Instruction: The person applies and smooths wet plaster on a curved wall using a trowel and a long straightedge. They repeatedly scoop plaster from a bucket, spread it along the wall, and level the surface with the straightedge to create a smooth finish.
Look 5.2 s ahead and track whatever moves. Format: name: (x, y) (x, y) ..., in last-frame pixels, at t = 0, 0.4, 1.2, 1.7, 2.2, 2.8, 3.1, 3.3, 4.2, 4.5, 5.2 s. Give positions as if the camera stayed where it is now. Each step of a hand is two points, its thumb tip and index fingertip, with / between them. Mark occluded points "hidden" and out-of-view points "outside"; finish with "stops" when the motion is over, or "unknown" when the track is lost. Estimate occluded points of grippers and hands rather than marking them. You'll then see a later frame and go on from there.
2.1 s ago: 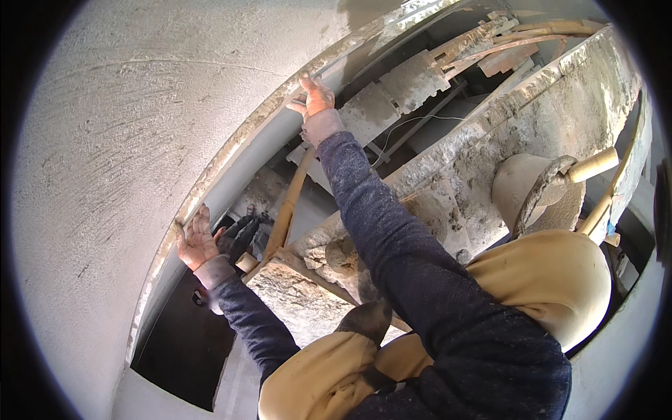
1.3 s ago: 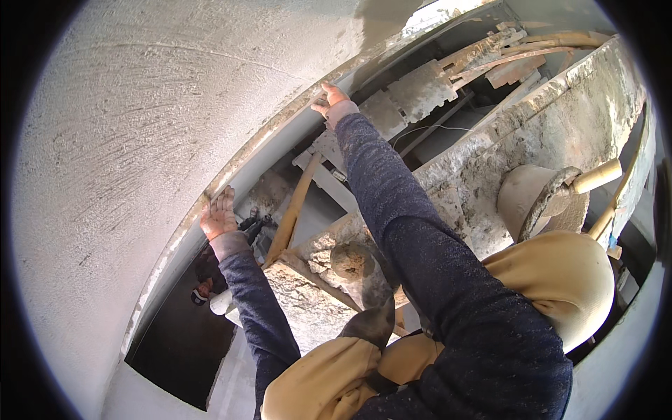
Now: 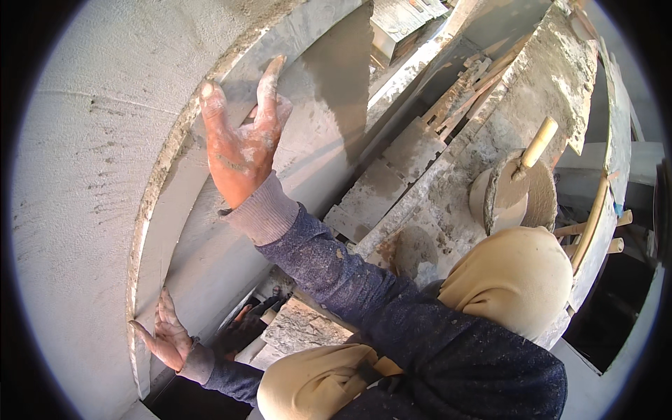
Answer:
long metal straightedge: (187, 163) (270, 189) (142, 160) hidden (161, 136) hidden (47, 136) (175, 90) (214, 65) (199, 51) (193, 49)
left hand: (137, 319)/(157, 297) (204, 270)/(210, 260) (122, 333)/(137, 298) (87, 369)/(96, 320) (130, 323)/(145, 282) (65, 351)/(71, 305) (90, 326)/(105, 282) (126, 294)/(143, 258) (141, 299)/(133, 265) (125, 304)/(117, 268) (117, 301)/(110, 267)
right hand: (212, 102)/(285, 72) (298, 146)/(315, 143) (130, 72)/(238, 11) unknown

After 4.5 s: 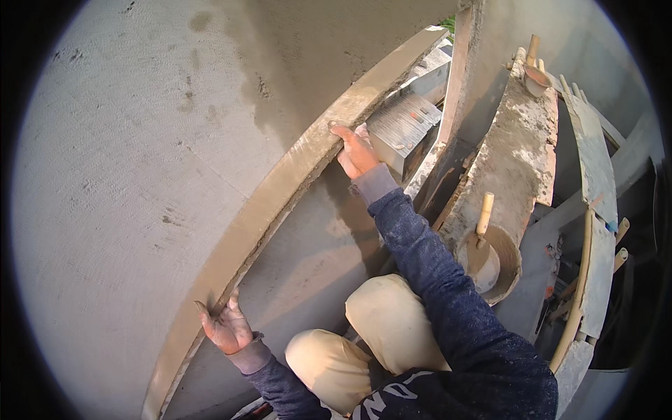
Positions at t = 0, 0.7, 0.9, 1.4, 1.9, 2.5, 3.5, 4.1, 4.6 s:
long metal straightedge: (281, 185) (280, 184) (280, 182) (275, 180) (269, 183) (266, 179) stops
wooden-handled trowel: (480, 239) (480, 239) (480, 239) (480, 239) (492, 257) (502, 271) (498, 273) (488, 286) (500, 280)
left hand: (201, 309)/(200, 289) (198, 304)/(197, 285) (198, 306)/(198, 283) (190, 289)/(194, 279) stops
right hand: (333, 128)/(347, 120) (333, 125)/(345, 120) (331, 123)/(344, 122) (365, 125)/(365, 127) (502, 246)/(503, 240) (514, 285)/(517, 280) (516, 281)/(517, 274) (499, 291)/(505, 291) (508, 305)/(511, 297)

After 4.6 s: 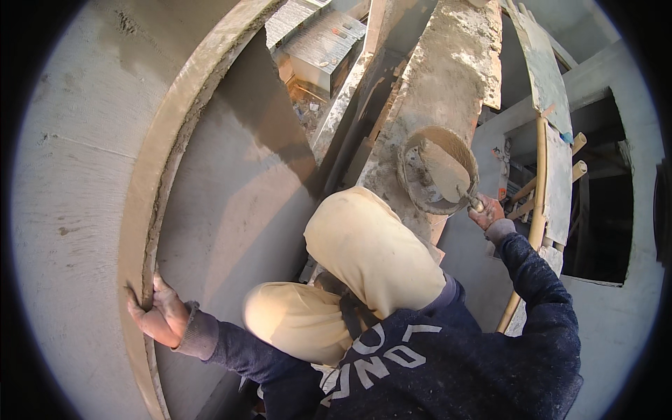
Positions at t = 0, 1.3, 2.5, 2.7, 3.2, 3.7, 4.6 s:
long metal straightedge: (168, 126) (169, 139) (174, 120) (175, 118) (186, 108) (185, 109) (176, 116)
wooden-handled trowel: (458, 187) hidden (446, 201) (456, 199) (461, 150) hidden (473, 183)
right hand: (470, 213)/(471, 203) (506, 19)/(531, 36) (451, 212)/(449, 211) (456, 223)/(457, 217) (451, 161)/(435, 156) outside (472, 197)/(470, 196)

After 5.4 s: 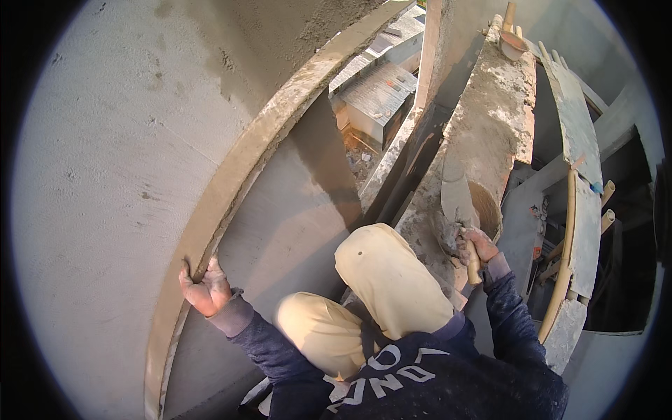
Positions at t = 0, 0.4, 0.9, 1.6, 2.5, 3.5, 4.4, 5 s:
long metal straightedge: (247, 152) (248, 152) (248, 151) (254, 147) (258, 143) (273, 160) (266, 128) (274, 126)
wooden-handled trowel: (460, 218) (517, 104) (340, 98) (318, 7) (360, 101) (381, 76) (381, 38) (385, 37)
left hand: (181, 265)/(181, 252) (182, 265)/(182, 251) (180, 268)/(180, 255) (182, 269)/(181, 255) (182, 272)/(182, 258) (197, 296)/(198, 274) (204, 223)/(205, 205) (217, 208)/(219, 192)
right hand: (467, 231)/(458, 233) (473, 98)/(479, 92) (319, 131)/(327, 122) (315, 1)/(307, 3) (332, 107)/(343, 107) (347, 77)/(370, 81) (354, 38)/(377, 46) (356, 40)/(380, 45)

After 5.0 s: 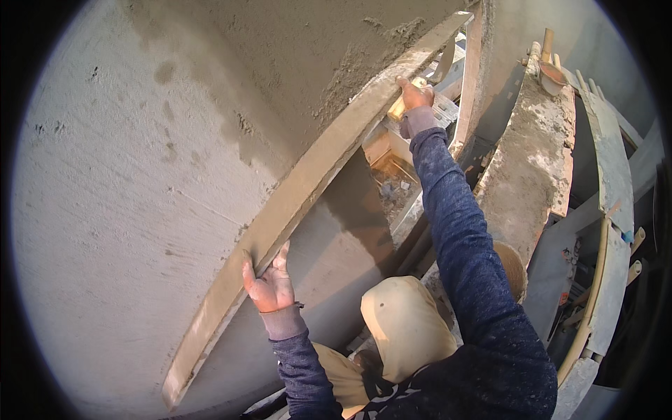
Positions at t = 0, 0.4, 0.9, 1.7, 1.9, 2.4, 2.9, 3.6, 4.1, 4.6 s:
long metal straightedge: (309, 176) (321, 166) (283, 197) (287, 193) (284, 196) (285, 196) (288, 196) (317, 169) (314, 172) (295, 187)
wooden-handled trowel: (428, 78) (448, 74) (526, 233) (500, 312) (519, 292) (499, 301) (502, 300) (529, 106) (432, 52) (521, 267)
left hand: (246, 258)/(249, 240) (250, 242)/(255, 228) (244, 248)/(249, 237) (245, 245)/(253, 231) (243, 245)/(250, 232) (248, 243)/(254, 232) (247, 243)/(253, 231) (249, 243)/(253, 231) (245, 249)/(249, 235) (241, 249)/(246, 235)
right hand: (398, 81)/(423, 86) (410, 75)/(426, 83) (530, 275)/(528, 264) (495, 337)/(500, 328) (525, 317)/(530, 300) (507, 312)/(508, 302) (502, 323)/(502, 319) (544, 117)/(523, 103) (427, 65)/(452, 62) (532, 294)/(529, 283)

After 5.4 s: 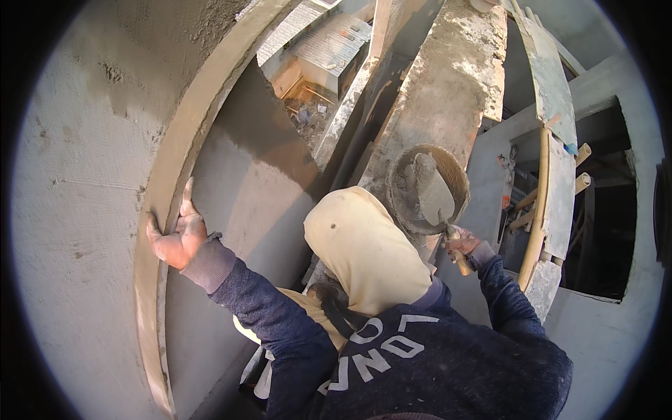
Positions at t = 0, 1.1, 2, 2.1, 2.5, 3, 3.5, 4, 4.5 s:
long metal straightedge: (189, 126) (217, 92) (212, 102) (211, 99) (205, 107) (199, 116) (195, 124) (194, 125) (197, 152)
wooden-handled trowel: (442, 212) outside outside outside outside outside outside (382, 21) (437, 208)
left hand: (149, 215)/(152, 199) (150, 225)/(153, 208) (152, 230)/(154, 212) (153, 226)/(154, 209) (155, 218)/(156, 202) (156, 218)/(159, 203) (156, 217)/(161, 200) (150, 214)/(155, 194) (156, 228)/(159, 211)
right hand: (442, 244)/(446, 238) outside outside outside outside outside outside (385, 36)/(370, 25) (445, 218)/(454, 200)

